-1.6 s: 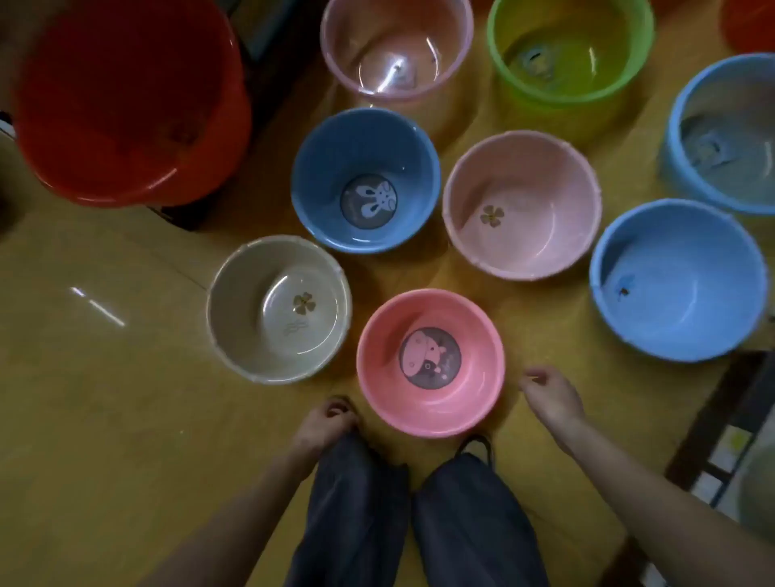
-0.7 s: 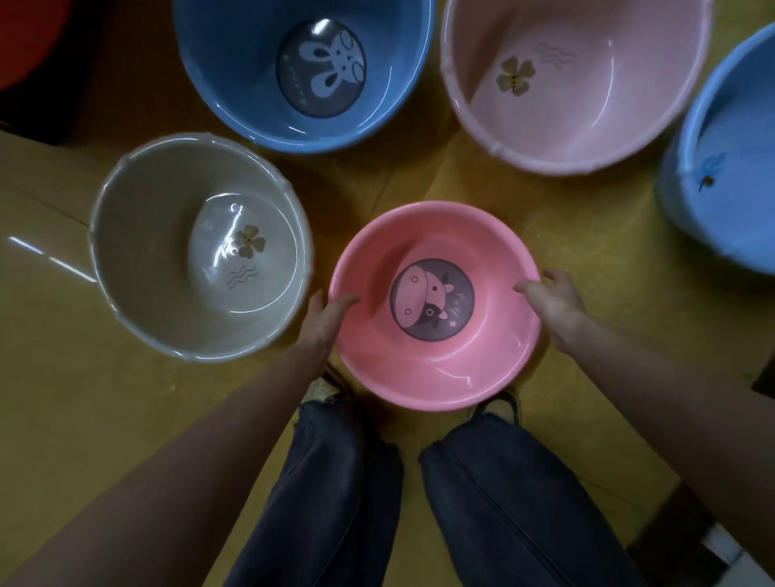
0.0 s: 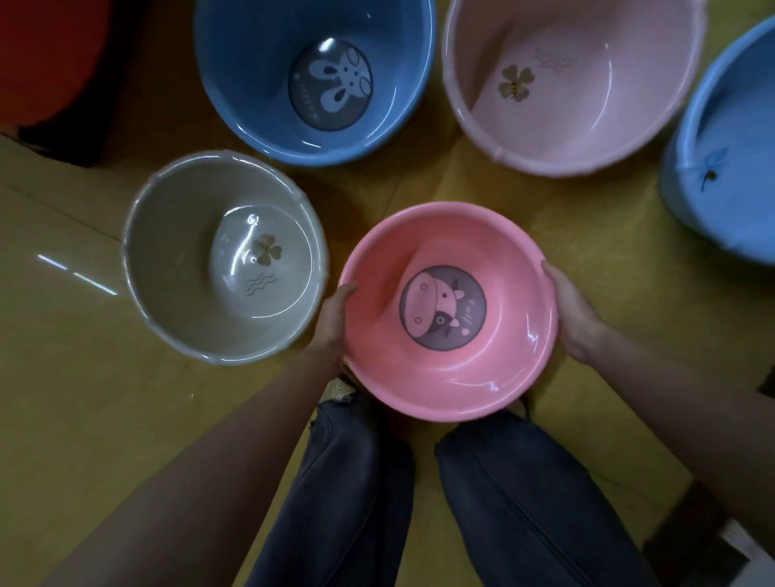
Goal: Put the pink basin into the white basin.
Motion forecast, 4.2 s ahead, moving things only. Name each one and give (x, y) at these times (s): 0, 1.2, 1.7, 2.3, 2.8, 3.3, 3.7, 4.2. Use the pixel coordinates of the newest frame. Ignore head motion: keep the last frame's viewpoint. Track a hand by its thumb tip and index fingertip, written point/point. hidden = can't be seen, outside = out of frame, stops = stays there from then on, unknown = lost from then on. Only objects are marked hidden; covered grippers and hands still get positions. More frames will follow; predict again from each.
pink basin with cow picture: (447, 311) outside outside outside (41, 227) (141, 261) (182, 253) (204, 254)
left hand: (355, 286)/(371, 296) outside outside outside outside (48, 254)/(64, 263) (100, 254)/(104, 259) (111, 243)/(147, 263)
right hand: (540, 262)/(517, 276) outside/(269, 103) outside/(96, 97) (107, 16)/(151, 105) (164, 105)/(151, 131) (216, 193)/(257, 212) (245, 211)/(287, 217) (256, 209)/(317, 203)

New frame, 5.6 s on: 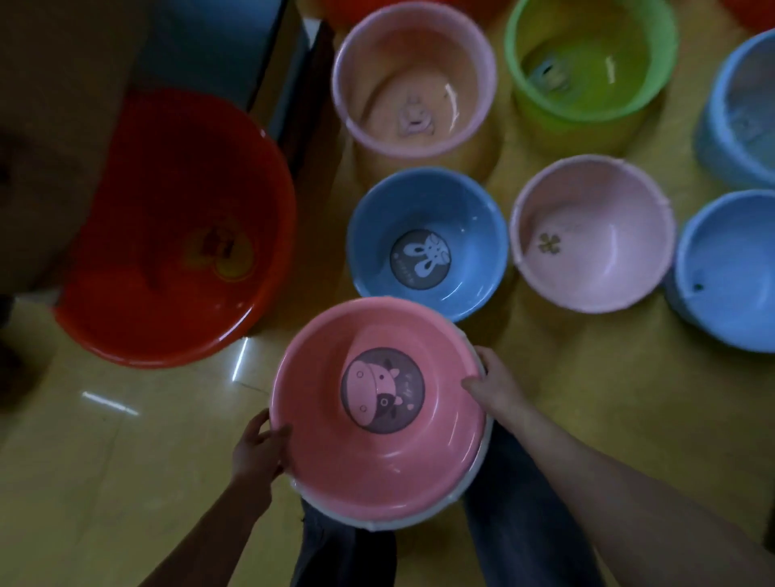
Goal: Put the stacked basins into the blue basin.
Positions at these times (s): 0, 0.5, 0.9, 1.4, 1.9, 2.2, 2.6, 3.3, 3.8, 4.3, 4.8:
pink basin with cow picture: (378, 407) (508, 330) (615, 293) (686, 272) (762, 253) outside outside outside (770, 266) outside outside
white basin with clover picture: (385, 419) (539, 345) (671, 296) (759, 263) outside outside outside outside outside outside outside
left hand: (288, 432)/(275, 411) (405, 316)/(393, 284) (522, 265)/(502, 237) (599, 237)/(586, 211) (674, 212)/(657, 185) (707, 223)/(678, 201) (750, 247)/(738, 226) (737, 251)/(742, 239) (708, 252)/(676, 251) (710, 274)/(683, 252) (749, 234)/(719, 200)
right hand: (462, 382)/(465, 350) (617, 346)/(619, 307) (722, 317)/(722, 283) outside outside outside outside outside outside outside outside

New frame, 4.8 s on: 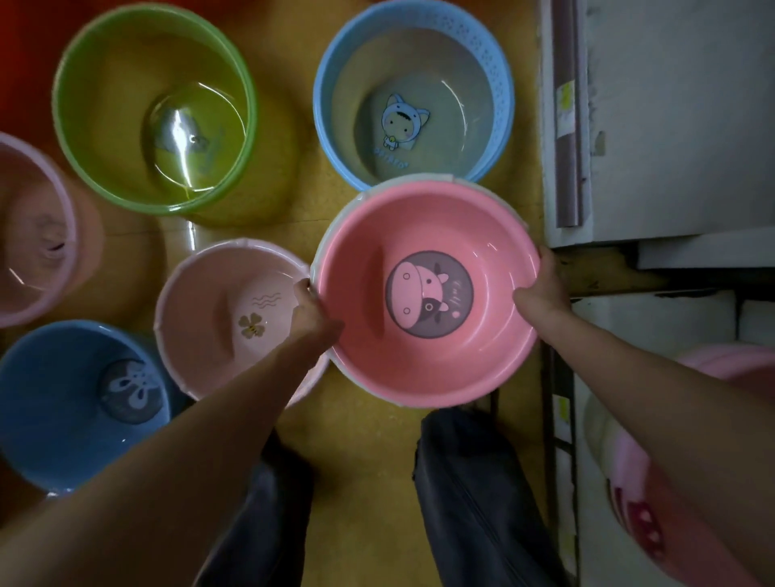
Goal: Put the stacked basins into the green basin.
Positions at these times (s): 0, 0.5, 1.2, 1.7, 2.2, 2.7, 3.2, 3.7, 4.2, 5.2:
pink basin with cow picture: (429, 294) (324, 305) (232, 347) (241, 333) (242, 327) (270, 328) (259, 361) (146, 426) outside (45, 429)
white basin with clover picture: (424, 289) (320, 300) (232, 338) (240, 325) (245, 323) (270, 325) (254, 353) (140, 417) outside (44, 421)
left hand: (335, 324)/(309, 285) (229, 342)/(200, 307) (146, 392)/(131, 352) (169, 368)/(159, 355) (166, 364)/(164, 358) (202, 369)/(186, 359) (177, 409)/(163, 389) (52, 511)/(40, 477) outside outside
right hand: (514, 290)/(534, 244) (420, 298)/(436, 245) (313, 324)/(328, 283) (317, 318)/(332, 282) (314, 319)/(333, 285) (341, 318)/(355, 290) (336, 341)/(346, 307) (231, 377)/(240, 332) (70, 401)/(81, 356) (88, 375)/(98, 342)

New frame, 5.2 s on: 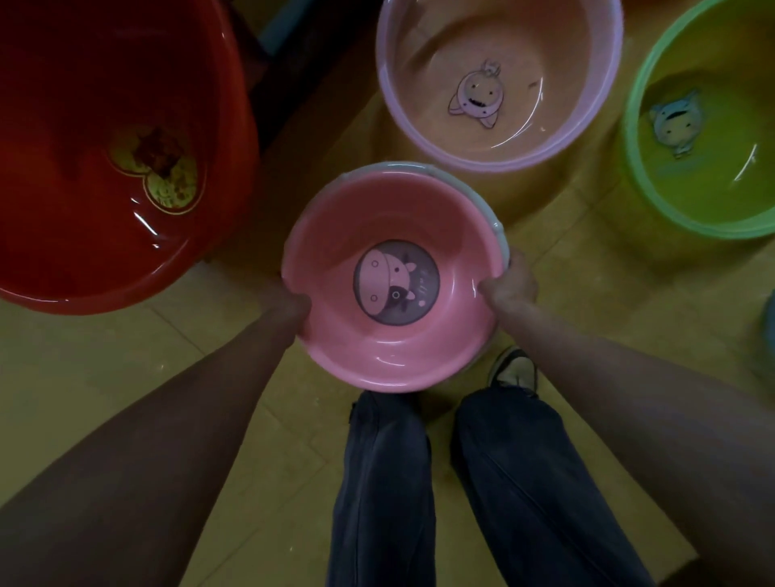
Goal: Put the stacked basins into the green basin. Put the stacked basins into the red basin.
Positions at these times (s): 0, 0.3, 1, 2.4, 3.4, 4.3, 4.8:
pink basin with cow picture: (394, 281) (395, 276) (400, 274) outside outside outside outside
white basin with clover picture: (398, 274) (401, 271) (407, 272) outside outside outside outside
left hand: (300, 300)/(287, 281) (309, 300)/(295, 281) (328, 303)/(313, 284) outside/(753, 300) outside outside outside
right hand: (480, 280)/(499, 253) (485, 274)/(504, 250) (485, 281)/(508, 243) outside outside outside outside

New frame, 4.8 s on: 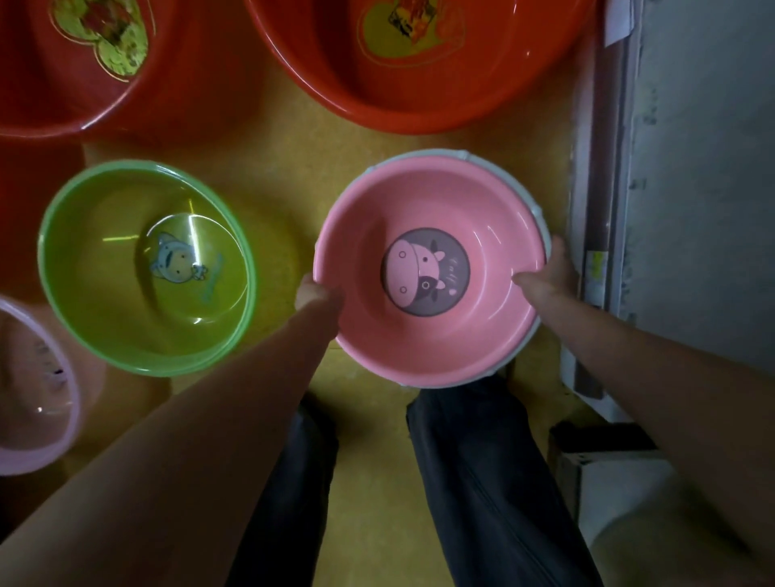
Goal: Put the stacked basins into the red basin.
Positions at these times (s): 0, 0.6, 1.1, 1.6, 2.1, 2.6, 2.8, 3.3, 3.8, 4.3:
pink basin with cow picture: (429, 269) (427, 267) (434, 261) (406, 283) (298, 298) (105, 312) (42, 315) (62, 295) (112, 288) (133, 274)
white basin with clover picture: (436, 266) (431, 259) (433, 263) (408, 275) (297, 286) (105, 295) (39, 302) (59, 281) (107, 276) (129, 265)
left hand: (338, 294)/(329, 282) (338, 291)/(329, 280) (347, 284)/(328, 270) (307, 311)/(292, 282) (179, 354)/(161, 320) outside outside (1, 389)/(3, 374) (78, 377)/(77, 371) (113, 362)/(112, 356)
right hand: (515, 274)/(545, 238) (521, 271)/(545, 236) (509, 275)/(527, 252) (496, 288)/(519, 261) (405, 269)/(448, 218) (214, 286)/(255, 242) (144, 275)/(190, 231) (109, 212)/(134, 166) (143, 213)/(164, 164) (158, 205)/(166, 167)

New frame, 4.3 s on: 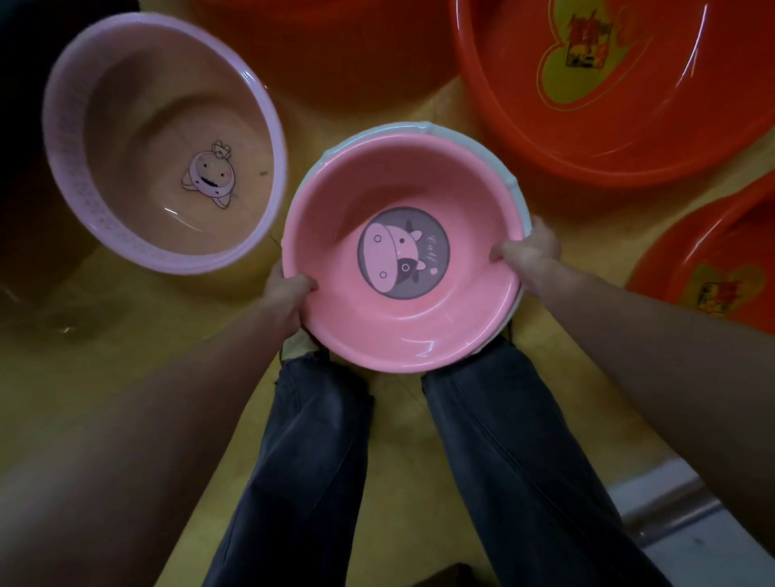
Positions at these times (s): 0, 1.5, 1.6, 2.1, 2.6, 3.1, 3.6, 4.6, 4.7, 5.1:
pink basin with cow picture: (402, 252) (329, 284) (298, 285) (99, 220) (77, 136) (104, 138) (137, 151) (138, 134) (133, 131) (76, 103)
white basin with clover picture: (408, 243) (337, 273) (304, 270) (101, 201) (77, 117) (107, 121) (142, 137) (149, 137) (143, 134) (89, 110)
left hand: (313, 287)/(300, 264) (199, 331)/(191, 282) (158, 338)/(152, 284) outside outside outside (36, 193)/(35, 164) (29, 139)/(70, 158) (18, 133)/(62, 154) outside
right hand: (489, 250)/(514, 222) (445, 262)/(482, 212) (418, 255)/(457, 201) (224, 178)/(272, 130) (178, 66)/(224, 14) (199, 108)/(236, 71) (222, 135)/(257, 111) (202, 93)/(246, 98) (198, 87)/(242, 92) (175, 50)/(214, 61)

